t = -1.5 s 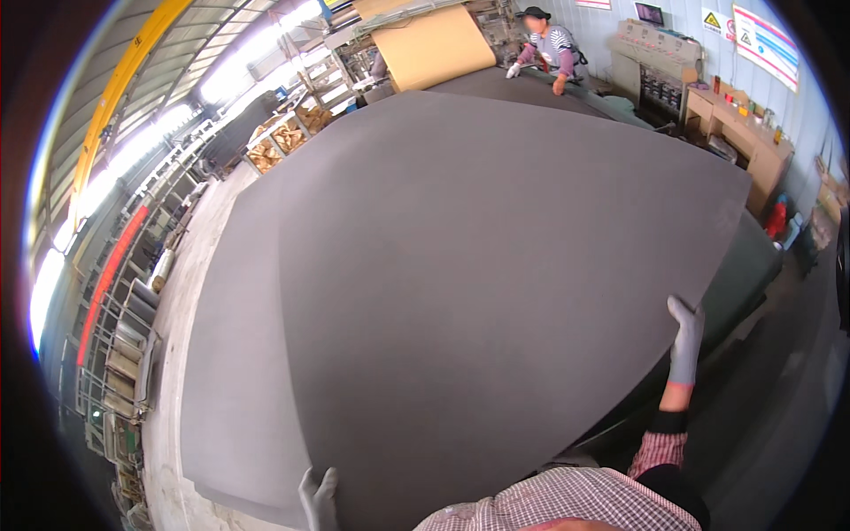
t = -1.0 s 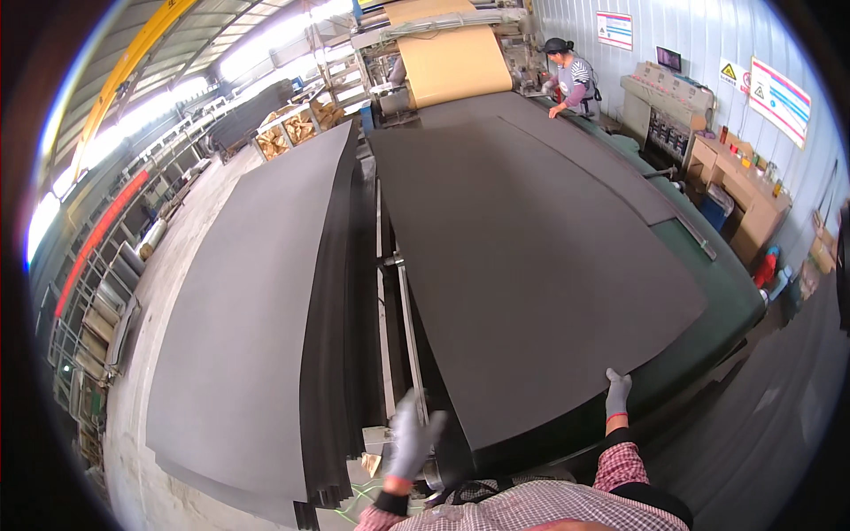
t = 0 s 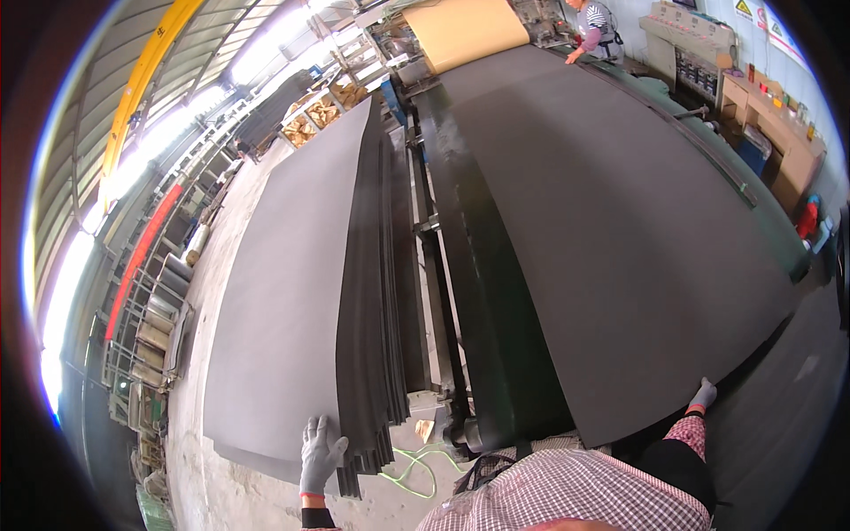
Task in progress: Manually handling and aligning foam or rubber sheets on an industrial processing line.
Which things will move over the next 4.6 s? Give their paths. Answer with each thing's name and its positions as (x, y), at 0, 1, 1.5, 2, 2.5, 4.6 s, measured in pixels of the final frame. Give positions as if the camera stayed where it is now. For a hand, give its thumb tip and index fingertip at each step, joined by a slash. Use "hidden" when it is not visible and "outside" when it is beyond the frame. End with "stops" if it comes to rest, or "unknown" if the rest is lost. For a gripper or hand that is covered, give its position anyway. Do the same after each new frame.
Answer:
dark gray foam sheet: (618, 212) (602, 184) (622, 168) (556, 169) (556, 169) hidden
dark gray foam sheet: (286, 272) (310, 305) (364, 281) (325, 304) (400, 262) (627, 198)
dark gray foam sheet: hidden (197, 381) (197, 381) (197, 381) (197, 381) (403, 262)
left hand: (346, 442)/(323, 418) (521, 377)/(511, 333) (287, 450)/(278, 456) (264, 460)/(256, 467) (328, 488)/(326, 480) (597, 323)/(596, 293)
right hand: (705, 374)/(705, 377) (707, 358)/(705, 360) (739, 355)/(737, 360) (499, 354)/(491, 341) (667, 267)/(671, 244) (709, 365)/(715, 369)

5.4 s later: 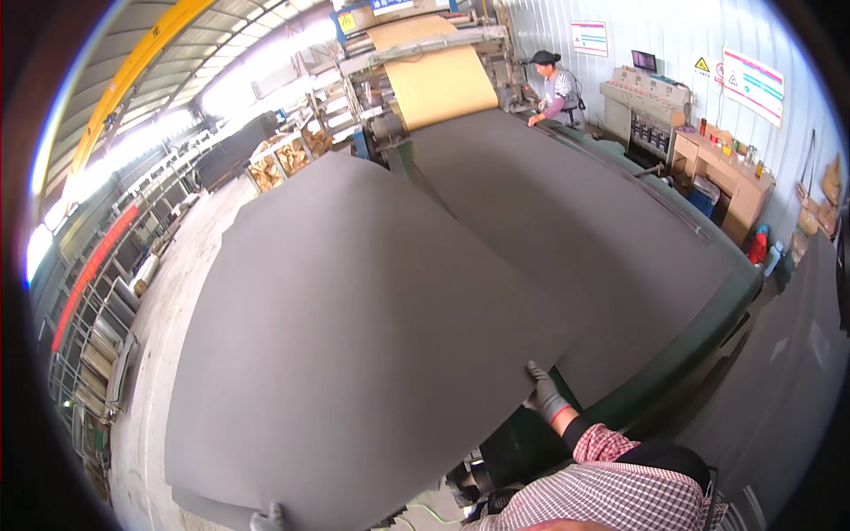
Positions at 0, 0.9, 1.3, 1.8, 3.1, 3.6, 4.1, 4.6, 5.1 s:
dark gray foam sheet: (352, 332) (542, 280) (570, 266) (588, 264) (592, 257) (602, 247) (590, 254) (574, 246) (574, 246)
dark gray foam sheet: (289, 313) (289, 313) (289, 313) (289, 313) (362, 298) (388, 328) (366, 344) (362, 344) (398, 326)
left hand: (279, 521)/(266, 518) (459, 440)/(450, 433) (506, 413)/(504, 412) (365, 460)/(314, 440) (448, 402)/(446, 409) (339, 444)/(311, 441) (261, 528)/(256, 528) outside/(249, 525) outside/(294, 529)
right hand: (530, 362)/(521, 362) (686, 279)/(686, 272) (687, 339)/(682, 337) (700, 380)/(697, 382) (699, 369)/(700, 375) (708, 360)/(709, 365) (729, 357)/(734, 365) (604, 388)/(602, 392) (542, 377)/(536, 376)

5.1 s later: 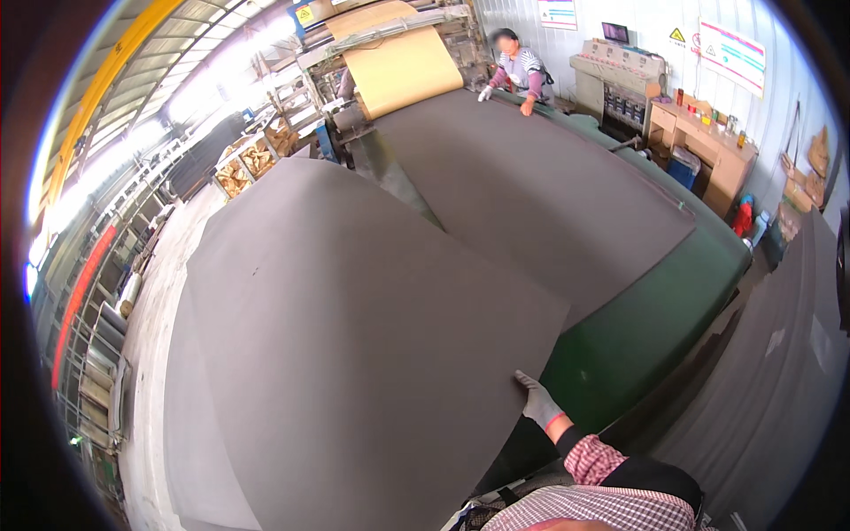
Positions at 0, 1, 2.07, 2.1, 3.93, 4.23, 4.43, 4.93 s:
dark gray foam sheet: (359, 339) (461, 284) (652, 255) (632, 254) (460, 231) stops
dark gray foam sheet: (190, 425) (190, 425) (190, 425) (190, 425) (304, 350) (307, 349) (301, 357) (393, 324)
left hand: outside (323, 496)/(319, 488) (489, 400)/(480, 381) (454, 400)/(438, 375) (455, 309)/(454, 289) (243, 500)/(233, 505) outside outside
right hand: (522, 376)/(517, 374) (616, 273)/(611, 259) (718, 348)/(718, 348) (724, 357)/(724, 357) (626, 351)/(630, 339) (452, 401)/(447, 392) (469, 390)/(472, 386) (606, 245)/(604, 236)

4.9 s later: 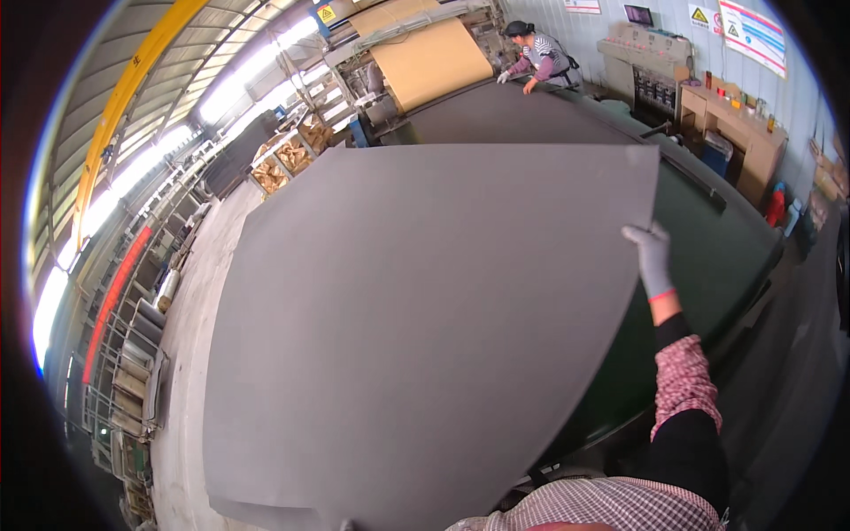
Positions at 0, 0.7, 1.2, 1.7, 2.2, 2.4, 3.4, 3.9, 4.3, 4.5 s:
dark gray foam sheet: (418, 312) (569, 229) (579, 222) (623, 259) (615, 247) (613, 249) (484, 135) hidden hidden hidden
dark gray foam sheet: (283, 342) (283, 342) (283, 342) (283, 342) (365, 300) (382, 311) (395, 329) (555, 266) (600, 235) (618, 250)
left hand: (309, 519)/(313, 522) (534, 373)/(538, 371) (383, 451)/(346, 431) (333, 449)/(311, 452) (503, 293)/(508, 305) (498, 310)/(489, 290) outside (412, 464)/(412, 463) (563, 369)/(561, 368) (552, 403)/(552, 386)
right hand: (625, 232)/(623, 223) (648, 332)/(654, 322) (698, 331)/(700, 332) (720, 361)/(722, 361) (706, 377)/(709, 380) (700, 380)/(705, 385) (571, 307)/(571, 291) (717, 286)/(719, 273) (689, 320)/(703, 307) (712, 353)/(721, 348)

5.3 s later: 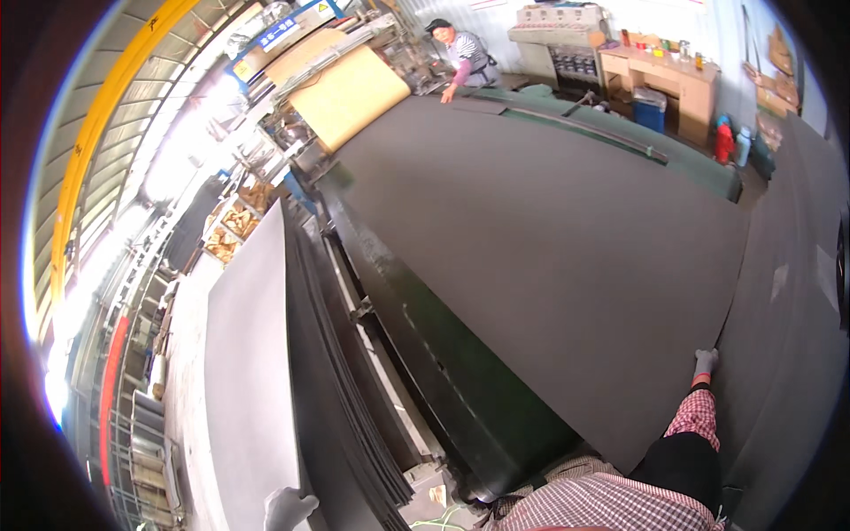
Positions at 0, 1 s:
dark gray foam sheet: (551, 246) (554, 203)
dark gray foam sheet: (250, 365) (335, 397)
left hand: (310, 497)/(305, 501) outside
right hand: (697, 344)/(709, 340) (712, 330)/(716, 327)

